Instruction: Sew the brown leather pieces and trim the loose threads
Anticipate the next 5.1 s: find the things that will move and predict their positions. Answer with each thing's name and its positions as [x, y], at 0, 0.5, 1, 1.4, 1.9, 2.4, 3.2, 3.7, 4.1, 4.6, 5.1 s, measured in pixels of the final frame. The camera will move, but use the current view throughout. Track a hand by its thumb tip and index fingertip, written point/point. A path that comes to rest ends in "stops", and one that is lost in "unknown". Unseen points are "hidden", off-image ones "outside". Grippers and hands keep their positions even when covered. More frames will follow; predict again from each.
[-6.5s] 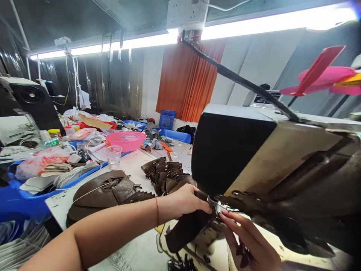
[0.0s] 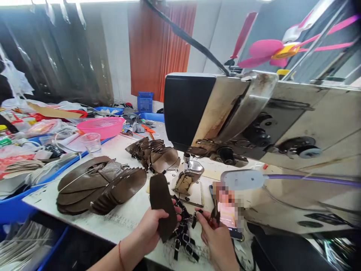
brown leather piece: [162, 203] [168, 204] [169, 209] [169, 217] [162, 208] [160, 208] [163, 207] [158, 207] [160, 208] stops
red-handled thread snips: [215, 213] hidden hidden hidden [200, 238] [202, 234] [205, 226] [213, 227] [213, 227] [212, 227] [210, 226]
black strap with metal buckle: [195, 218] [183, 214] [182, 213] [184, 229] [181, 222] [182, 221] [183, 225] [190, 221] [189, 221] [187, 221] [186, 221]
left hand: [170, 215]/[173, 202] [187, 222]/[179, 208] [186, 227]/[180, 211] [181, 229]/[185, 224] [179, 229]/[175, 218] [182, 228]/[175, 218] [182, 220]/[176, 214] [168, 201]/[174, 205] [179, 220]/[178, 205] [178, 220]/[176, 205] [181, 222]/[178, 201]
right hand: [197, 212]/[195, 211] [190, 229]/[185, 222] [186, 225]/[184, 222] [191, 233]/[184, 231] [183, 227]/[185, 228] [183, 224]/[184, 225] [183, 223]/[185, 231] [192, 220]/[195, 227] [191, 221]/[196, 231] [189, 220]/[193, 229] [187, 221]/[188, 227]

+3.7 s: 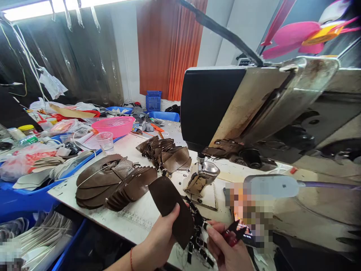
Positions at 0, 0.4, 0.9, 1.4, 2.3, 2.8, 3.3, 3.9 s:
brown leather piece: [171, 209] [174, 209] [173, 210] [175, 210] [177, 174] [190, 164] [195, 163] [195, 162]
red-handled thread snips: [233, 235] [232, 235] [231, 235] [229, 234] [212, 206] [211, 199] [218, 194] [222, 191]
black strap with metal buckle: [206, 226] [204, 226] [202, 225] [201, 226] [195, 189] [202, 174] [208, 167] [208, 166]
left hand: [182, 203]/[187, 207] [195, 224]/[192, 208] [194, 225]/[190, 208] [198, 227]/[192, 204] [194, 189]/[190, 182] [201, 172]/[200, 167] [206, 168]/[207, 162] [208, 165]/[207, 160]
right hand: [209, 225]/[211, 232] [207, 226]/[212, 237] [205, 225]/[209, 234] [203, 226]/[204, 232] [202, 199]/[196, 191] [215, 185]/[204, 174] [215, 181]/[210, 168] [216, 178]/[211, 167]

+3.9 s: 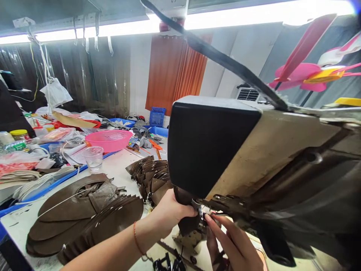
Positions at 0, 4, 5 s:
brown leather piece: [187, 207] [168, 183] [164, 183]
red-handled thread snips: [221, 262] outside outside
left hand: [202, 215]/[201, 206] [163, 194]/[162, 190] outside
right hand: [214, 233]/[206, 217] outside unknown

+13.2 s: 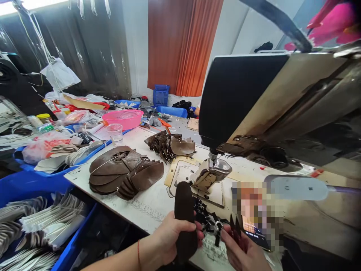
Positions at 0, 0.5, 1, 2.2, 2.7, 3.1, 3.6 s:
brown leather piece: [185, 220] [192, 216] [192, 206] [186, 207] [182, 203] stops
red-handled thread snips: [236, 232] [222, 236] hidden [238, 225] [239, 232] [235, 229] [234, 227]
black strap with metal buckle: [218, 233] [207, 227] [204, 224] [212, 220] [213, 221] [210, 222] [208, 220]
left hand: [196, 227]/[194, 214] [207, 224]/[203, 216] [210, 222]/[201, 209] [197, 203]/[196, 203] [203, 216]/[199, 207] [202, 220]/[199, 206] [203, 219]/[197, 205]
right hand: [220, 229]/[220, 230] [207, 233]/[208, 228] unknown

